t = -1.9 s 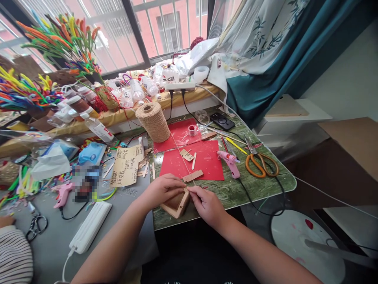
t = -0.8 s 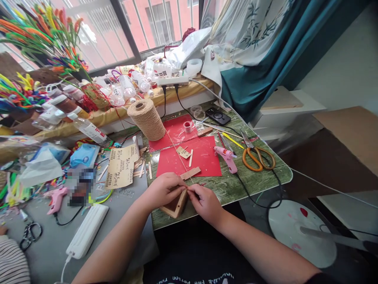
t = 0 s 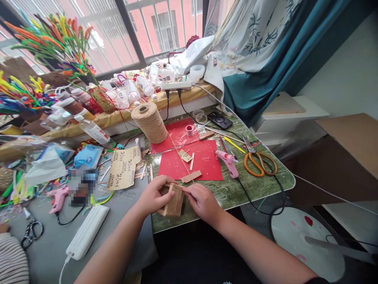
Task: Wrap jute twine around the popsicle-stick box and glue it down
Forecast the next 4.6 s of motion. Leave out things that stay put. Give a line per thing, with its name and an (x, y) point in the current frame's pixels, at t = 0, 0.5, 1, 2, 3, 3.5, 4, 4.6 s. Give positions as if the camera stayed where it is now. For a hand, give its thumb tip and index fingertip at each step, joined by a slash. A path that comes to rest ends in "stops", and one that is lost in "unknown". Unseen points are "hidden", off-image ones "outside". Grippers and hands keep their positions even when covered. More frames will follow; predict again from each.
popsicle-stick box: (172, 200) (167, 199) (162, 199) (168, 196) (175, 199) (175, 198) (173, 201) (178, 200)
left hand: (174, 192)/(175, 185) (163, 189)/(165, 182) (157, 189)/(161, 184) (171, 213)/(161, 178) (180, 212)/(179, 179) (178, 214)/(169, 182) (173, 220)/(163, 185) (184, 215)/(181, 180)
right hand: (187, 194)/(180, 192) (182, 189)/(177, 185) (176, 187)/(174, 186) (182, 186)/(176, 185) stops

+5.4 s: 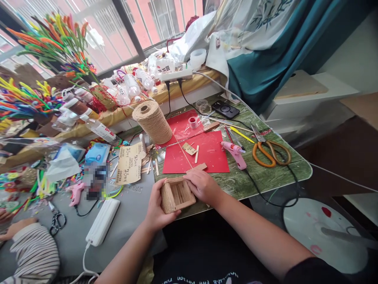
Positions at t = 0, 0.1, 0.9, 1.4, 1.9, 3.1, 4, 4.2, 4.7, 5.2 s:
popsicle-stick box: (177, 195) (179, 195) (177, 196) (184, 193) (186, 193) (186, 196) (186, 191) (188, 192) (185, 191) (179, 193)
left hand: (179, 209)/(165, 181) (180, 211)/(165, 181) (177, 214)/(163, 180) (188, 206)/(186, 175) (187, 205)/(185, 177) (183, 178)/(184, 177) (193, 200)/(184, 173) (193, 203)/(187, 175) (190, 202)/(183, 176) (182, 207)/(168, 179)

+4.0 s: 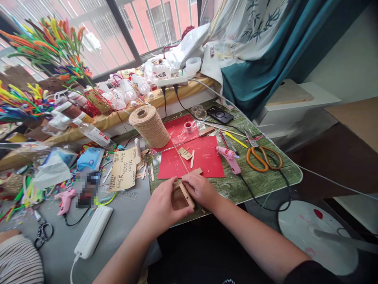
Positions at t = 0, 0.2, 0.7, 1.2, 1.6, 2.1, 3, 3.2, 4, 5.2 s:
popsicle-stick box: (182, 197) (183, 198) (181, 197) (175, 199) (175, 201) (175, 201) (176, 199) (175, 196) (174, 197) (175, 193)
left hand: (189, 207)/(180, 179) (188, 210)/(182, 181) (186, 208)/(179, 182) (178, 214)/(163, 185) (178, 219)/(165, 186) (178, 219)/(167, 185) (182, 212)/(176, 181) (179, 209)/(166, 179) (172, 211)/(165, 178) (178, 205)/(164, 176)

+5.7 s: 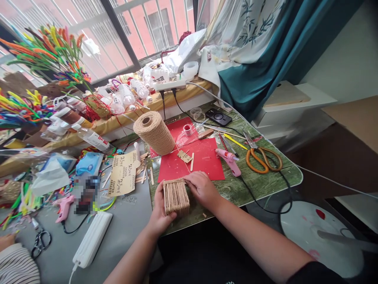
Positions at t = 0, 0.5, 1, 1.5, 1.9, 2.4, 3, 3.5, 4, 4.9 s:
popsicle-stick box: (176, 196) (181, 203) (184, 198) (180, 198) (181, 198) (180, 201) (181, 199) (186, 199) (185, 201) (185, 202)
left hand: (174, 213)/(164, 182) (186, 224)/(170, 184) (191, 210)/(184, 180) (184, 212)/(167, 185) (183, 215)/(166, 186) (184, 216)/(167, 190) (184, 212)/(176, 186) (187, 212)/(182, 183) (181, 187)/(184, 184) (182, 187)/(184, 182)

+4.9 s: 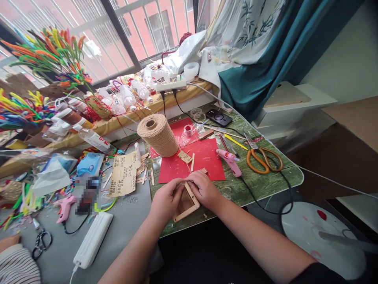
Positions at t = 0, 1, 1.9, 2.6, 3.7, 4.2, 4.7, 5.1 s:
popsicle-stick box: (185, 202) (186, 202) (181, 201) (182, 201) (183, 201) (178, 200) (179, 198) (187, 198)
left hand: (182, 187)/(184, 183) (182, 189)/(183, 186) (171, 189)/(176, 184) (173, 193)/(171, 186) (176, 194)/(173, 185) (177, 193)/(171, 186) (174, 200)/(174, 181) (198, 208)/(188, 175)

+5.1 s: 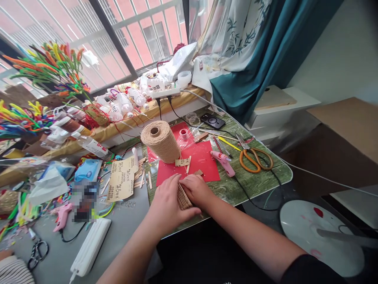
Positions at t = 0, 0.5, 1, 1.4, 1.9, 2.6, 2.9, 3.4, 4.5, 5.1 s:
popsicle-stick box: (183, 199) (178, 195) (177, 196) (175, 199) (181, 196) (180, 196) (178, 196) (175, 194) (180, 198) (176, 203)
left hand: (193, 207)/(183, 176) (183, 204)/(171, 177) (180, 209)/(162, 184) (177, 211)/(164, 186) (189, 208)/(179, 179) (185, 206)/(175, 181) (183, 206)/(168, 182) (178, 205)/(162, 182) (184, 210)/(178, 183) (175, 216)/(163, 190)
right hand: (181, 186)/(178, 184) (187, 183)/(178, 179) (186, 181)/(179, 175) (184, 182)/(176, 178) (183, 181)/(177, 181) (187, 182)/(182, 181) (186, 182)/(179, 178) (187, 181)/(180, 176) (184, 185)/(177, 179) (183, 184)/(179, 181)

